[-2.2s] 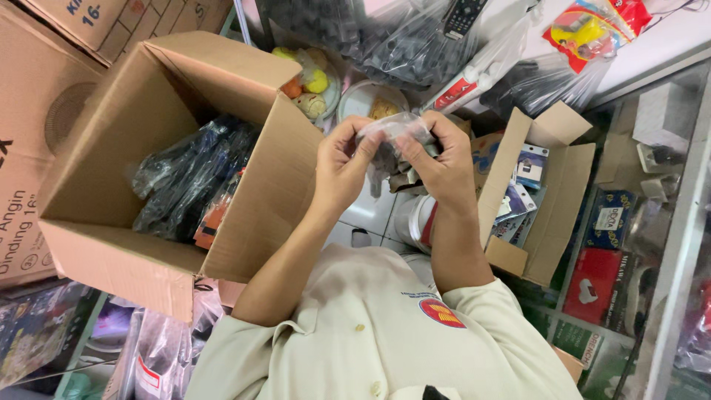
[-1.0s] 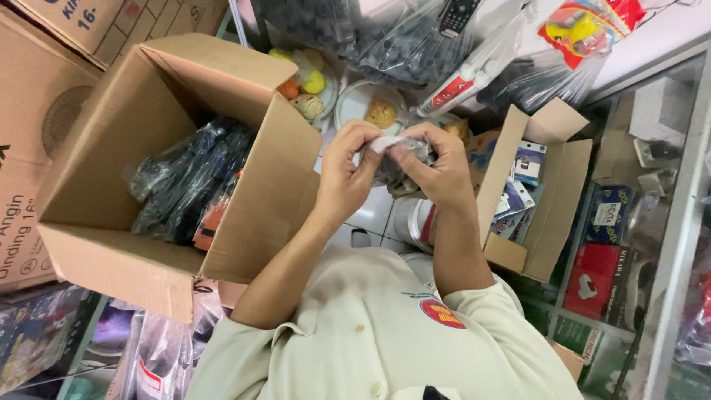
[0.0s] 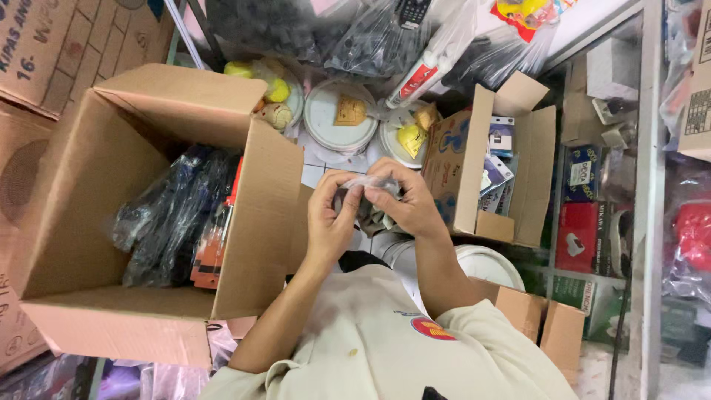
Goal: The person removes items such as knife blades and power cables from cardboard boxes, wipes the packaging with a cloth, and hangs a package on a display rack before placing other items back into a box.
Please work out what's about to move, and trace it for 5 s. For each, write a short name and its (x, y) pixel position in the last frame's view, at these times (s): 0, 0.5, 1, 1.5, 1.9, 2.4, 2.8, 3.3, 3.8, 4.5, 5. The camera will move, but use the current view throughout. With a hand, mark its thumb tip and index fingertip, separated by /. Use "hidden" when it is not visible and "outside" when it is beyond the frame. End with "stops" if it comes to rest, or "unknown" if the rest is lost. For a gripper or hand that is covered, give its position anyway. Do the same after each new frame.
grey-green wiping cloth: (378, 219) (446, 156) (513, 131) (526, 70) (538, 2) outside outside outside outside outside outside
dark cable with blue plugs in clear bag: (362, 194) (431, 137) (508, 109) (533, 39) outside outside outside outside outside outside outside
left hand: (360, 187)/(357, 186) (424, 134)/(421, 133) (506, 105)/(509, 99) (536, 25)/(534, 21) outside outside outside outside unknown
right hand: (370, 193)/(372, 190) (433, 137)/(435, 134) (515, 108)/(515, 105) (538, 41)/(541, 41) outside outside outside outside unknown

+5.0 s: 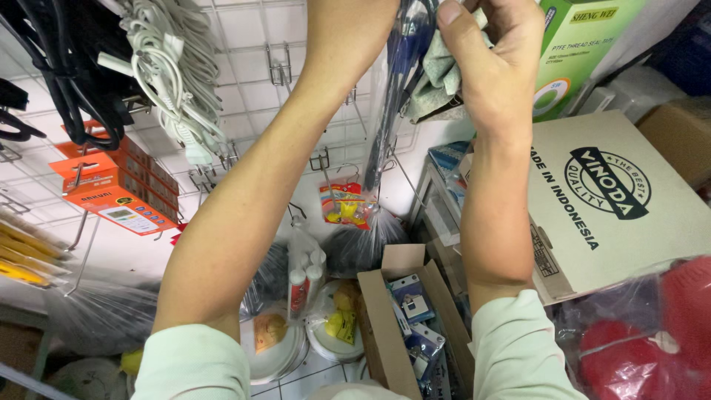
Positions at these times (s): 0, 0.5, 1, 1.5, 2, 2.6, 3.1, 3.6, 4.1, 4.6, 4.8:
grey-green wiping cloth: (440, 73) (466, 99) (428, 249) (422, 241) (407, 218) (406, 214) (404, 213) (393, 204) (337, 310) outside outside
dark cable with blue plugs in clear bag: (396, 76) (420, 90) (415, 235) (403, 216) (384, 199) (382, 199) (381, 195) (373, 182) (369, 189) stops
right hand: (444, 5)/(447, 9) (491, 30)/(501, 20) (425, 236)/(420, 205) (419, 220)/(417, 191) (401, 193)/(398, 166) (402, 190)/(398, 161) (401, 188)/(397, 159) (388, 181)/(391, 146) (358, 297)/(340, 289) outside outside

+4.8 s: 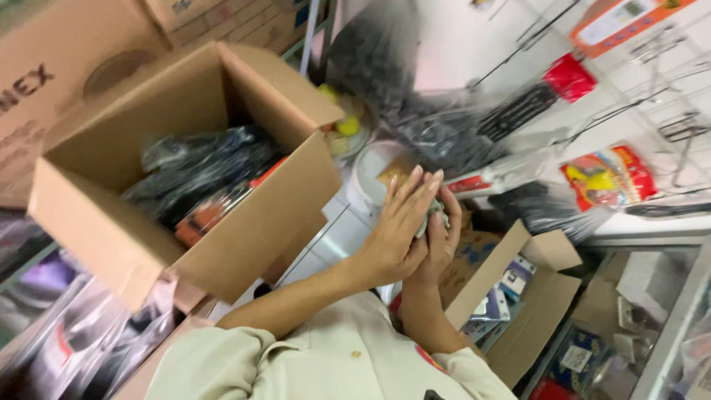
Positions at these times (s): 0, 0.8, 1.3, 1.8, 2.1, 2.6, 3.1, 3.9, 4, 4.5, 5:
grey-green wiping cloth: (431, 217) (236, 168) (246, 167) (301, 181) (332, 223) (362, 250) (458, 197) (440, 195) (441, 189) (338, 219) (362, 237)
dark cable with blue plugs in printed clear bag: hidden hidden (246, 160) (208, 118) (281, 151) (354, 150) (380, 140) (374, 184) (368, 204) (310, 265) (310, 265)
left hand: (420, 233)/(433, 186) (211, 161)/(212, 150) (220, 156)/(219, 145) (129, 112)/(144, 115) (194, 116)/(214, 139) (327, 116)/(362, 112) (395, 113)/(421, 112) (382, 161)/(417, 153) (387, 167)/(415, 168) (310, 206)/(334, 201) (341, 245)/(355, 221)
right hand: (439, 218)/(441, 192) (224, 161)/(217, 149) (237, 157)/(232, 147) (302, 154)/(320, 128) (346, 182)/(349, 157) (393, 220)/(374, 213) (449, 213)/(480, 197) (420, 179)/(424, 186) (426, 178)/(429, 186) (323, 228)/(326, 219) (394, 231)/(367, 208)

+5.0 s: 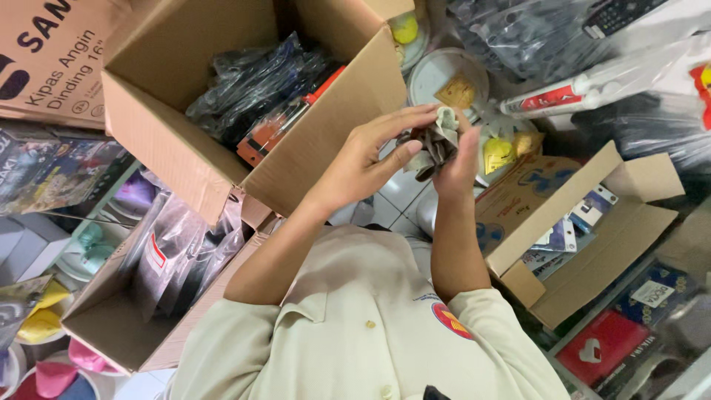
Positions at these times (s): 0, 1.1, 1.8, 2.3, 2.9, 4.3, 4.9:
grey-green wiping cloth: (435, 140) (427, 198) (435, 168) (442, 155) (425, 191) (447, 262) (434, 267)
dark cable with blue plugs in printed clear bag: (368, 188) (368, 188) (368, 188) (442, 137) (434, 177) (447, 213) (421, 243)
left hand: (414, 148)/(430, 117) (433, 195)/(432, 189) (432, 168)/(431, 163) (441, 155)/(439, 149) (426, 182)/(425, 173) (440, 223)/(434, 216) (427, 231)/(434, 231)
right hand: (471, 131)/(436, 111) (433, 192)/(430, 195) (433, 162)/(435, 161) (440, 153)/(442, 147) (430, 182)/(431, 177) (435, 261)/(462, 249) (444, 252)/(446, 253)

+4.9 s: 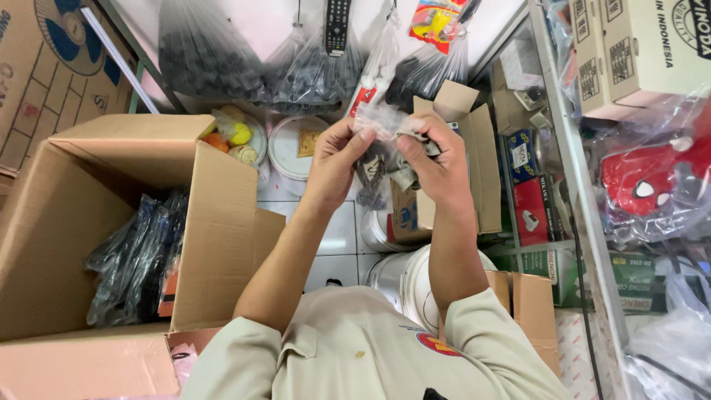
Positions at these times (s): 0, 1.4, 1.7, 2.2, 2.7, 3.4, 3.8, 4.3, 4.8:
grey-green wiping cloth: (409, 164) (419, 107) (411, 146) (401, 172) (358, 168) (332, 153) (366, 193) (367, 158) (372, 146)
dark cable with blue plugs in printed clear bag: (374, 153) (405, 195) (390, 172) (391, 155) hidden (391, 154) (347, 124) (399, 111) (412, 107)
left hand: (368, 134)/(376, 129) (374, 161)/(381, 158) (364, 162)/(370, 154) (351, 146)/(365, 143) (377, 164)/(353, 119) (321, 125)/(360, 111) (291, 84)/(331, 74) (334, 79)/(372, 79) (348, 87)/(382, 79)
right hand: (404, 140)/(407, 139) (412, 107)/(426, 83) (408, 165)/(433, 124) (397, 179)/(396, 138) (355, 170)/(363, 159) (330, 192)/(329, 167) (366, 206)/(367, 188) (358, 171)/(369, 142) (353, 183)/(363, 161)

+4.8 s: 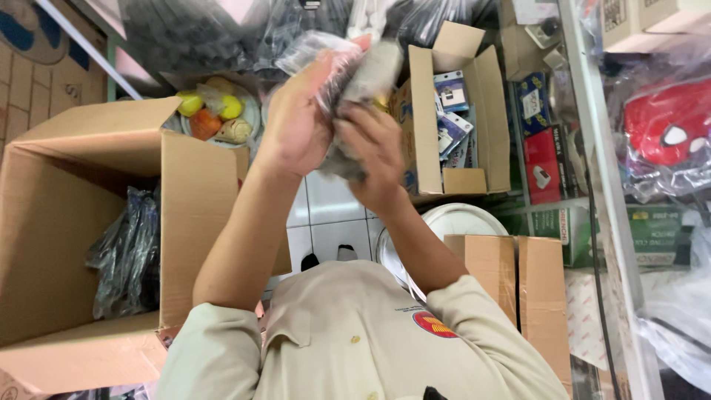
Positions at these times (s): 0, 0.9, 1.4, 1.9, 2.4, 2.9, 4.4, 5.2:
grey-green wiping cloth: (358, 117) (398, 131) (398, 125) (393, 70) (379, 159) (377, 148) outside outside
dark cable with blue plugs in printed clear bag: (328, 76) (356, 143) (350, 120) (362, 134) (358, 129) (369, 96) outside outside
left hand: (320, 52)/(360, 38) (359, 103)/(389, 93) (337, 98)/(349, 106) (353, 113)/(368, 112) (352, 92)/(363, 98) (376, 97)/(370, 102) outside outside
right hand: (341, 158)/(348, 134) (371, 119)/(379, 114) (430, 82)/(409, 94) (399, 63)/(399, 47) (353, 159)/(354, 149) (363, 146)/(371, 132) outside outside

